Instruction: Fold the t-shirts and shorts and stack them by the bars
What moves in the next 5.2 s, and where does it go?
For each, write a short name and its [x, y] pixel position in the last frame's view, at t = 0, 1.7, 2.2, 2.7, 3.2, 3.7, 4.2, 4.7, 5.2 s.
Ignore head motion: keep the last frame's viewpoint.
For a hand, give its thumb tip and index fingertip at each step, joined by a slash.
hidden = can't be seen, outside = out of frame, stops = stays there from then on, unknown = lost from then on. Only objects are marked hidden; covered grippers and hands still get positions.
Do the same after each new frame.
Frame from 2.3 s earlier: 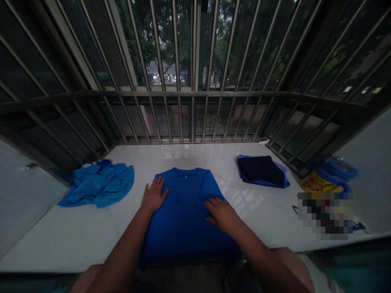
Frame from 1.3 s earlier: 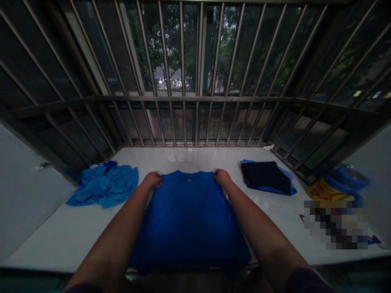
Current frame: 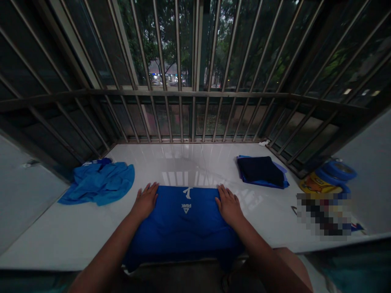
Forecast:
royal blue t-shirt with white print: [186, 224] [193, 190] [195, 196] [195, 205] [194, 182] [195, 180] [196, 188] [199, 204] [198, 205]
left hand: [156, 194]/[158, 184] [164, 168]/[164, 163] [153, 244]/[157, 245] [137, 247]/[143, 237] [170, 164]/[165, 163] [173, 166]/[167, 165] [147, 203]/[148, 207] [158, 226]/[161, 220] [155, 231]/[160, 225]
right hand: [218, 197]/[218, 186] [223, 166]/[221, 166] [246, 223]/[242, 222] [257, 233]/[252, 229] [223, 162]/[225, 161] [218, 166]/[219, 164] [243, 205]/[236, 202] [237, 222]/[237, 212] [241, 215]/[238, 215]

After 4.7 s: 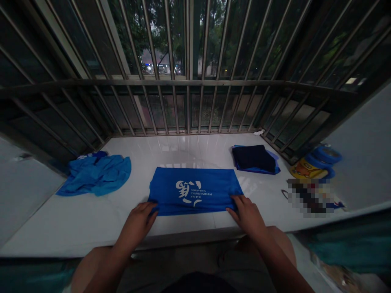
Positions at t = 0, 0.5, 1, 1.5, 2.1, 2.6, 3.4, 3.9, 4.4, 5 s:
royal blue t-shirt with white print: [195, 191] [194, 192] [195, 192] [187, 200] [186, 201] [185, 202] [191, 203] [246, 139] [253, 158] [253, 158]
left hand: [156, 212]/[159, 206] [153, 217]/[157, 211] [161, 207]/[161, 198] [160, 215]/[164, 209] [167, 182]/[165, 175] [164, 190]/[170, 187] unknown
right hand: [230, 206]/[230, 197] [234, 199]/[232, 199] [233, 197]/[240, 202] [199, 185]/[197, 179] [171, 220]/[164, 215] [165, 242]/[165, 240] [211, 215]/[208, 216] [262, 134]/[256, 131] [258, 187]/[255, 185] [217, 211]/[217, 211]

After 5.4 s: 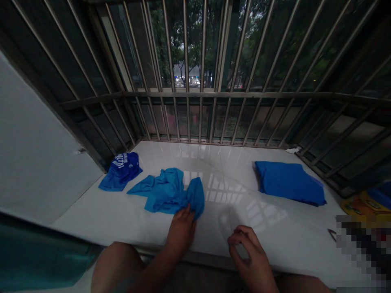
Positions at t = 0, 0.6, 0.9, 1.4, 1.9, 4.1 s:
light blue t-shirt with green logo: [170, 194] [190, 204] [190, 202] [190, 203] [190, 203] [206, 169]
left hand: [190, 221]/[194, 213] [203, 230]/[208, 222] [192, 213]/[193, 201] [190, 212]/[192, 206] [190, 209]/[192, 208] [101, 107]/[110, 114]
right hand: [232, 241]/[231, 244] [227, 240]/[228, 246] [226, 241]/[226, 243] [226, 241]/[231, 250] [220, 235]/[223, 242] [300, 150]/[311, 151]

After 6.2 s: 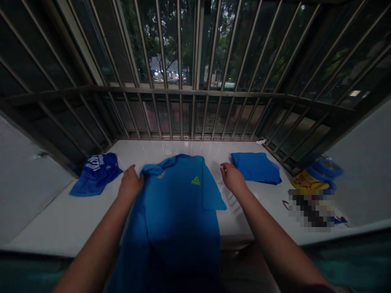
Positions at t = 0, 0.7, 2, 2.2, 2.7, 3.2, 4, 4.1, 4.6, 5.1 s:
light blue t-shirt with green logo: [177, 213] [183, 205] [186, 208] [187, 205] [188, 208] [191, 206] [189, 207] [190, 207] [189, 207] [186, 209]
left hand: [143, 174]/[136, 166] [169, 210]/[168, 197] unknown
right hand: [218, 167]/[217, 166] [244, 175]/[242, 179] [207, 187]/[209, 178] unknown

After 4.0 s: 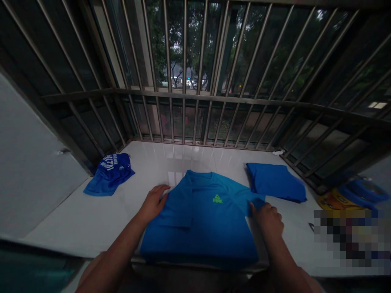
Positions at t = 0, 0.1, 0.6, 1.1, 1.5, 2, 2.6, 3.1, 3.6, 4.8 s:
light blue t-shirt with green logo: [202, 219] [202, 219] [201, 219] [198, 220] [197, 220] [202, 220] [199, 217] [201, 223] [200, 228] [199, 228]
left hand: [167, 193]/[172, 187] [181, 188]/[184, 181] [192, 178]/[192, 171] [211, 181]/[214, 177] [214, 182]/[215, 179] [199, 169]/[200, 165] [190, 168]/[187, 170] [176, 222]/[177, 226] [178, 200]/[178, 193] [174, 195]/[175, 188]
right hand: [250, 201]/[261, 204] [252, 202]/[264, 206] [232, 206]/[228, 204] [223, 235]/[220, 223] [237, 231]/[236, 231] [238, 224]/[238, 227] [212, 170]/[213, 171] [226, 237]/[222, 232] [226, 205]/[225, 195] [226, 203]/[227, 200]

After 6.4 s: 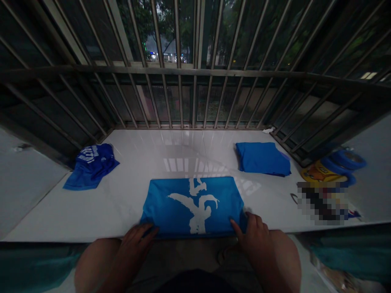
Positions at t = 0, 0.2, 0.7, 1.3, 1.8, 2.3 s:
light blue t-shirt with green logo: [194, 207] [193, 206] [188, 202] [188, 205] [197, 207] [214, 181]
left hand: [146, 240]/[159, 229] [146, 238]/[161, 228] [171, 187]/[172, 188] [164, 189]/[170, 189] [168, 235]/[179, 228] [202, 172]/[201, 173]
right hand: [235, 219]/[242, 216] [235, 212]/[237, 213] [194, 191]/[194, 189] [172, 238]/[167, 227] [214, 234]/[208, 216] [238, 171]/[234, 168]

